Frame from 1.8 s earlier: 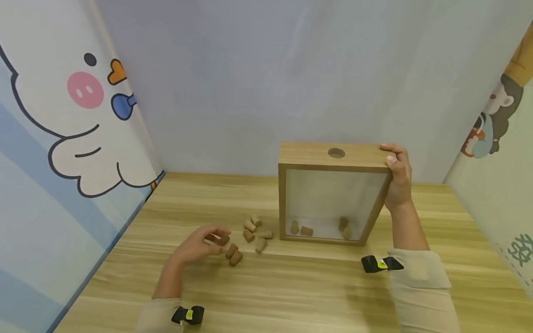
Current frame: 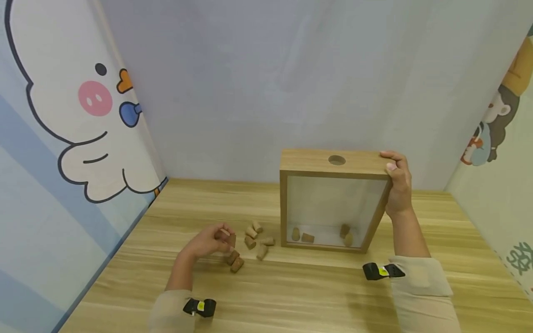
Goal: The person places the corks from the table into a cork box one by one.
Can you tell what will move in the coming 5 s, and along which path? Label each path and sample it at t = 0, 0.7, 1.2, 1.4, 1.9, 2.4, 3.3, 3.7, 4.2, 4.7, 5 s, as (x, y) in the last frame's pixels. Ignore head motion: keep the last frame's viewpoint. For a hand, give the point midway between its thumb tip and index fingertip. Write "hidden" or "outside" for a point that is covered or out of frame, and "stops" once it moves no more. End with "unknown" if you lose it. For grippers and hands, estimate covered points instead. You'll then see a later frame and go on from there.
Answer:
dark brown cork: (232, 240) (251, 226) (264, 205) (272, 197) (302, 168) (335, 150) (311, 205) (302, 227) stops
left hand: (232, 237) (252, 224) (264, 203) (271, 197) (299, 168) (327, 152) (329, 153) (331, 151) (316, 172) (284, 200) (268, 215)

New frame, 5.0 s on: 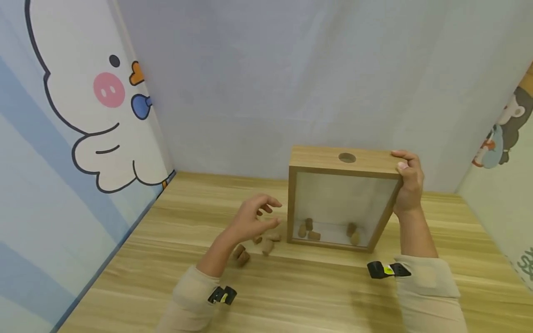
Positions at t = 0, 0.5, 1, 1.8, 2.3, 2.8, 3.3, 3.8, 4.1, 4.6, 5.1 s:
light tan cork: (267, 247) (267, 247) (267, 247) (270, 246) (271, 237) (280, 220) (287, 199) (289, 166) (301, 152) (335, 142) (340, 144)
left hand: (276, 211) (269, 232) (266, 241) (268, 241) (266, 233) (274, 218) (283, 197) (286, 167) (298, 154) (330, 146) (334, 145)

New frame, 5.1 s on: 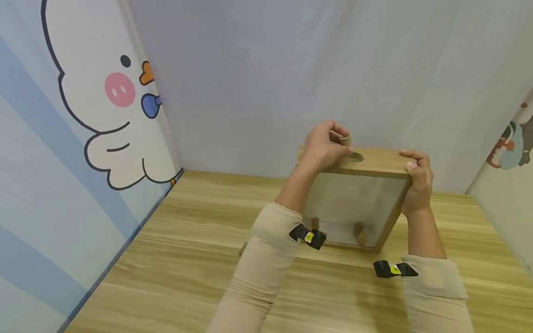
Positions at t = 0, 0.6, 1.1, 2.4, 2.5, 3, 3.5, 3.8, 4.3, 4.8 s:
light tan cork: (346, 143) (353, 149) hidden (344, 237) stops
left hand: (341, 145) (348, 151) (352, 150) (308, 184) (305, 189) (291, 208) (278, 222) (275, 225) (277, 231) (278, 233)

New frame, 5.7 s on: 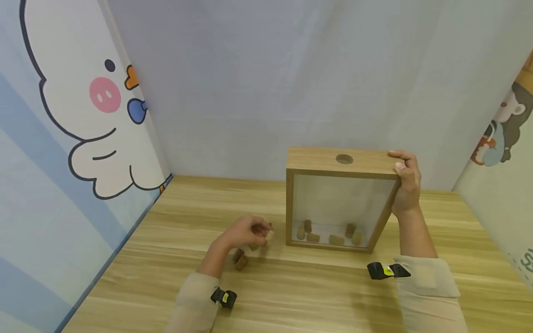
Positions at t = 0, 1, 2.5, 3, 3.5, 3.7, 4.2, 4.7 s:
light tan cork: (269, 236) (268, 205) (326, 146) (341, 146) (343, 145) (344, 146) (336, 223) (336, 223)
left hand: (267, 233) (266, 202) (319, 149) (332, 148) (337, 149) (337, 151) (343, 152) (312, 179)

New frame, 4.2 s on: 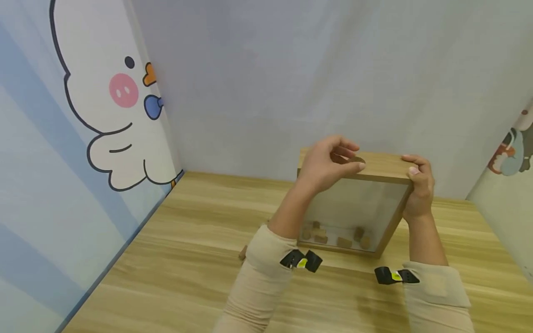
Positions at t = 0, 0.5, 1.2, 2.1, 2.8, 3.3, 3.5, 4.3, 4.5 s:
light tan cork: (274, 225) (274, 225) (274, 225) (274, 225) (271, 225) (265, 210) (269, 205) (281, 184) (282, 177)
left hand: (352, 159) (319, 185) (269, 211) (270, 216) (268, 217) (263, 208) (268, 203) (281, 182) (282, 176)

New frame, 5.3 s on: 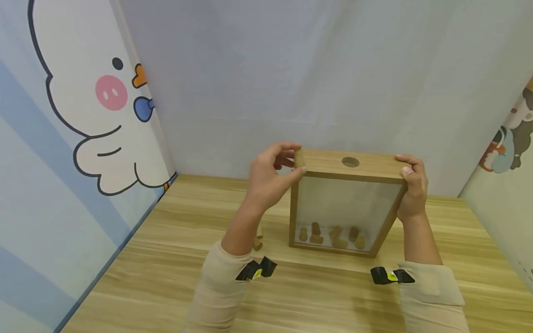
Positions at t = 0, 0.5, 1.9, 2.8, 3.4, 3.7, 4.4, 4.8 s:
light tan cork: (300, 159) (323, 155) (331, 228) stops
brown cork: (240, 255) (240, 255) (240, 255) (240, 255) (240, 255) (240, 255) (240, 254) (252, 237)
left hand: (298, 159) (319, 156) (345, 156) (296, 219) (255, 240) (243, 247) (240, 250) (251, 235)

